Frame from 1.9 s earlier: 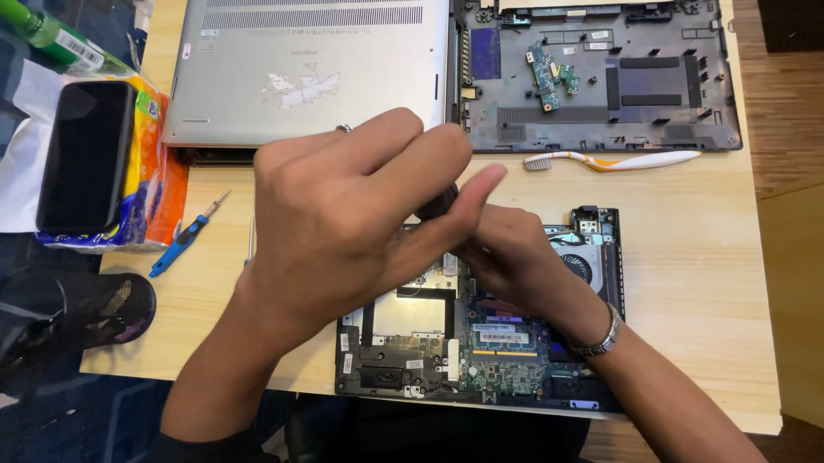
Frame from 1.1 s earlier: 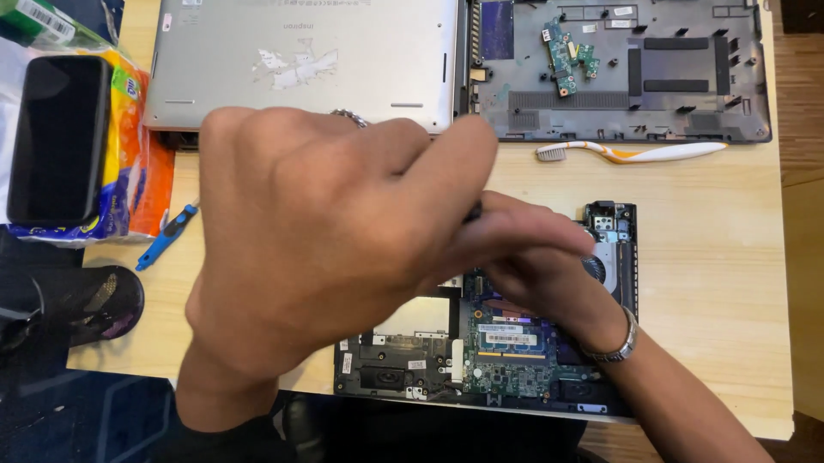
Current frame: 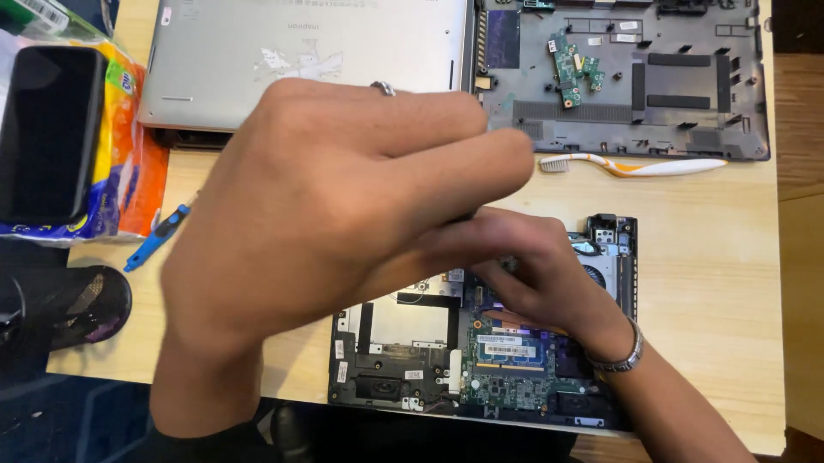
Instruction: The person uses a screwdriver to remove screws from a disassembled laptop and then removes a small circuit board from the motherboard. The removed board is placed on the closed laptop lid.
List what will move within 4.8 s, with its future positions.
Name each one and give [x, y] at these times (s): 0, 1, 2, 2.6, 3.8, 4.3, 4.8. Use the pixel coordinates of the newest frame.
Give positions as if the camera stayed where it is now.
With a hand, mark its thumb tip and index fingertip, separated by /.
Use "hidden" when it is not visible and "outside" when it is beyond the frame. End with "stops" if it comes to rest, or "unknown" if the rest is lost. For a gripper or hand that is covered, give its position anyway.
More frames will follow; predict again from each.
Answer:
long black screwdriver with round collar: hidden [437, 241] [388, 169] [402, 166] hidden [471, 286] [436, 284]
left hand: [568, 263]/[444, 224] [493, 264]/[319, 230] [499, 212]/[343, 200] [500, 189]/[360, 194] [493, 292]/[511, 257] [492, 308]/[506, 264] [480, 214]/[452, 254]
right hand: [470, 252]/[449, 242] [466, 249]/[448, 252] [477, 251]/[439, 255] [479, 251]/[442, 253] [464, 267]/[477, 264] [447, 258]/[427, 261] [444, 259]/[448, 265]

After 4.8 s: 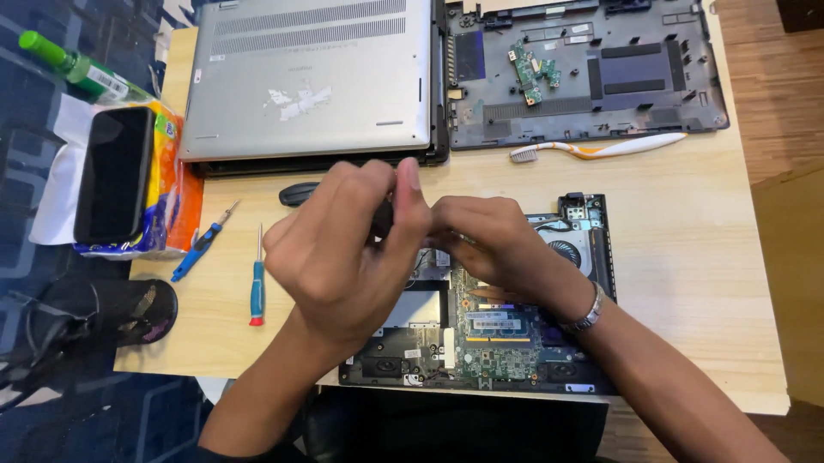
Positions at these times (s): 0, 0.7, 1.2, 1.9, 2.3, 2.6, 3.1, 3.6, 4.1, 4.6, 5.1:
long black screwdriver with round collar: [384, 220] [371, 210] [397, 163] [386, 193] [371, 200] [364, 203] [283, 197] [307, 235] [321, 208] stops
short dark gray screwdriver: [304, 194] [304, 194] [304, 194] [304, 194] [304, 194] [304, 194] [304, 194] [304, 194] [304, 194] [324, 179] [273, 180]
left hand: [407, 164]/[395, 198] [406, 175]/[346, 233] [428, 174]/[399, 149] [397, 223]/[363, 185] [311, 263]/[361, 235] [349, 190]/[287, 181] [246, 180]/[210, 205] [304, 253]/[289, 250] [307, 221]/[304, 206] [307, 204]/[306, 179] [322, 200]/[303, 164]
right hand: [426, 236]/[428, 239] [453, 243]/[416, 239] [427, 241]/[405, 217] [438, 235]/[407, 232] [454, 208]/[431, 197] [453, 212]/[434, 202] [456, 221]/[431, 224] [452, 218]/[428, 220] [454, 217]/[432, 220] stops

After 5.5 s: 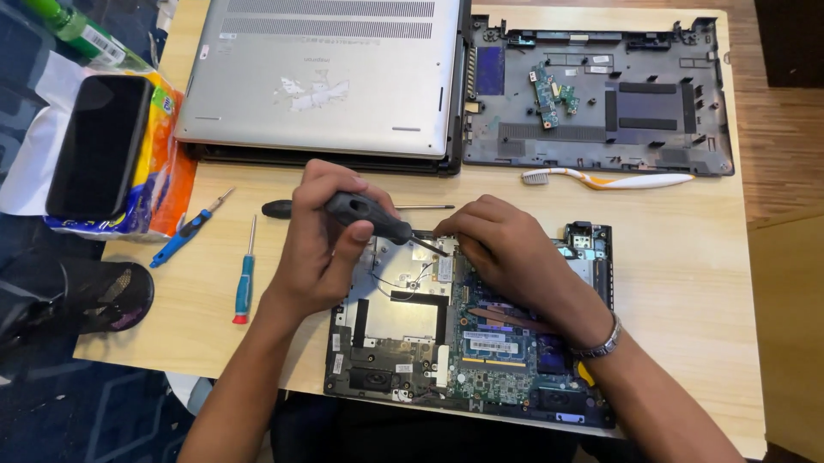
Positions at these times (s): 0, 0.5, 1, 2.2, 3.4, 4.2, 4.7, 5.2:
short dark gray screwdriver: [386, 226] [380, 227] [401, 237] [451, 237] [431, 247] [438, 221] [347, 189] [378, 205]
left hand: [361, 230]/[364, 193] [356, 227]/[361, 192] [398, 243]/[398, 208] [479, 253]/[468, 219] [430, 253]/[462, 211] [456, 241]/[460, 195] [372, 172]/[343, 174] [407, 199]/[379, 191]
right hand: [459, 230]/[438, 234] [459, 232]/[439, 239] [463, 237]/[436, 234] [455, 252]/[454, 264] [438, 252]/[426, 246] [444, 247]/[426, 236] [473, 204]/[455, 193] [469, 211]/[453, 204]

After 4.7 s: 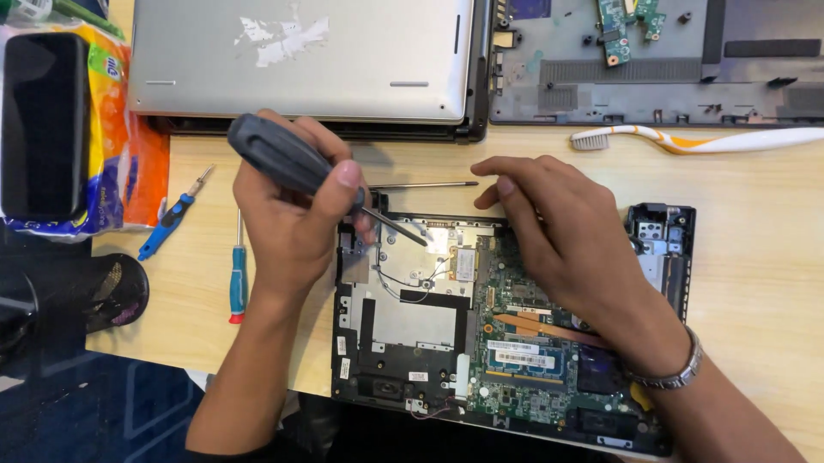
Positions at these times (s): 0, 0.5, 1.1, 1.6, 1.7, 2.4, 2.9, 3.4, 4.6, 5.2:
long black screwdriver with round collar: [380, 186] [380, 186] [380, 186] [380, 186] [380, 186] [305, 196] [281, 209] [307, 256] [314, 193] [368, 266]
short dark gray screwdriver: [328, 180] [372, 199] [369, 194] [371, 183] [359, 181] [346, 169] stops
left hand: [357, 161]/[320, 161] [408, 193]/[371, 182] [403, 188]/[366, 176] [390, 165]/[386, 160] [389, 173]/[367, 160] [277, 176]/[275, 172] [259, 226]/[265, 204] [235, 231]/[173, 154] [237, 164]/[196, 115] [377, 279]/[340, 247]
right hand: [502, 189]/[477, 171] [496, 195]/[475, 184] [473, 256]/[448, 222] [470, 256]/[447, 224] [470, 256]/[447, 224] [475, 261]/[447, 235] [525, 180]/[503, 176] [474, 242]/[441, 247] [517, 180]/[486, 176] [481, 206]/[465, 193]

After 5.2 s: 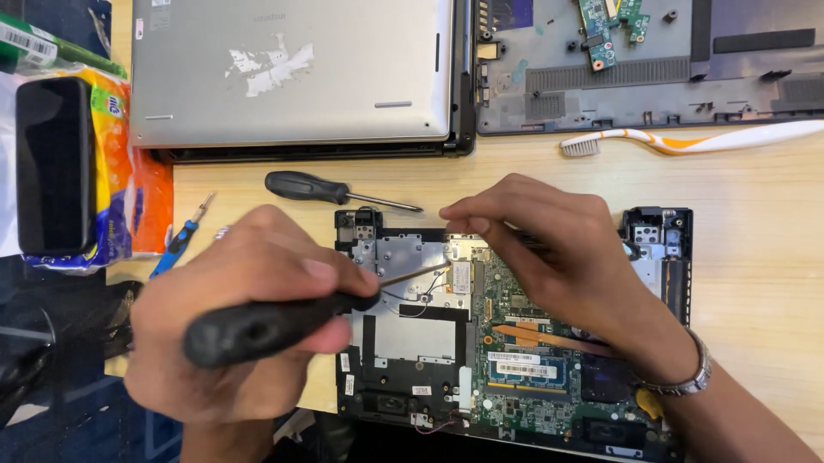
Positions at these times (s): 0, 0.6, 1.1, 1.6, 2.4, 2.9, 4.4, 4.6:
long black screwdriver with round collar: [348, 301] [374, 298] [376, 314] [395, 349] [443, 245] [445, 208] [709, 68] [823, 46]
left hand: [358, 313]/[321, 284] [421, 314]/[395, 286] [434, 285]/[393, 295] [555, 272]/[466, 266] [361, 308]/[381, 191] [494, 430]/[295, 268] [465, 288]/[458, 248] [444, 265]/[438, 263]
right hand: [467, 226]/[451, 214] [432, 289]/[423, 271] [438, 270]/[420, 273] [450, 266]/[432, 291] [450, 261]/[430, 253] [475, 259]/[426, 258] [561, 186]/[550, 183] [619, 156]/[600, 156]

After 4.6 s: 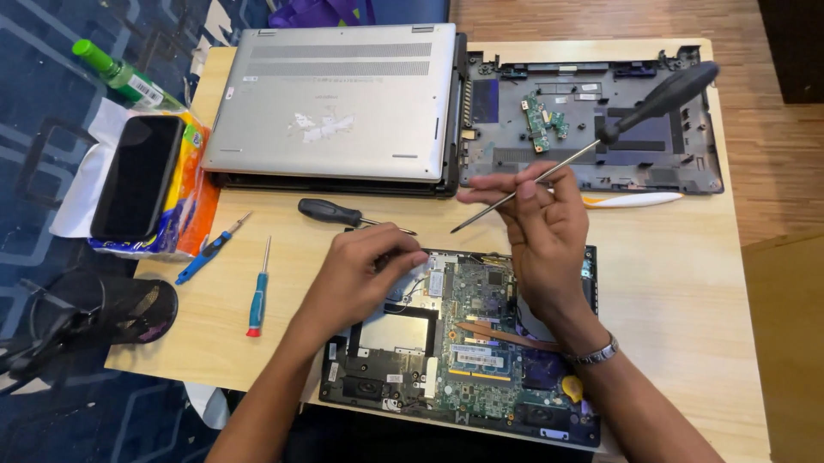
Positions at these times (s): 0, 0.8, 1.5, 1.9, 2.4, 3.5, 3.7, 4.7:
long black screwdriver with round collar: [606, 134] [712, 124] [699, 119] [689, 116] [680, 113] [639, 302] [639, 312] [589, 289]
left hand: [425, 258]/[421, 260] [418, 288]/[418, 284] [418, 292]/[425, 296] [417, 291]/[420, 291] [416, 289]/[415, 289] [413, 299]/[414, 296] [412, 299]/[415, 296] [399, 285]/[400, 282]
right hand: [529, 185]/[520, 185] [612, 151]/[605, 151] [602, 151]/[597, 152] [595, 151]/[588, 153] [587, 149]/[583, 152] [666, 377]/[661, 349] [648, 381]/[661, 360] [421, 301]/[417, 260]

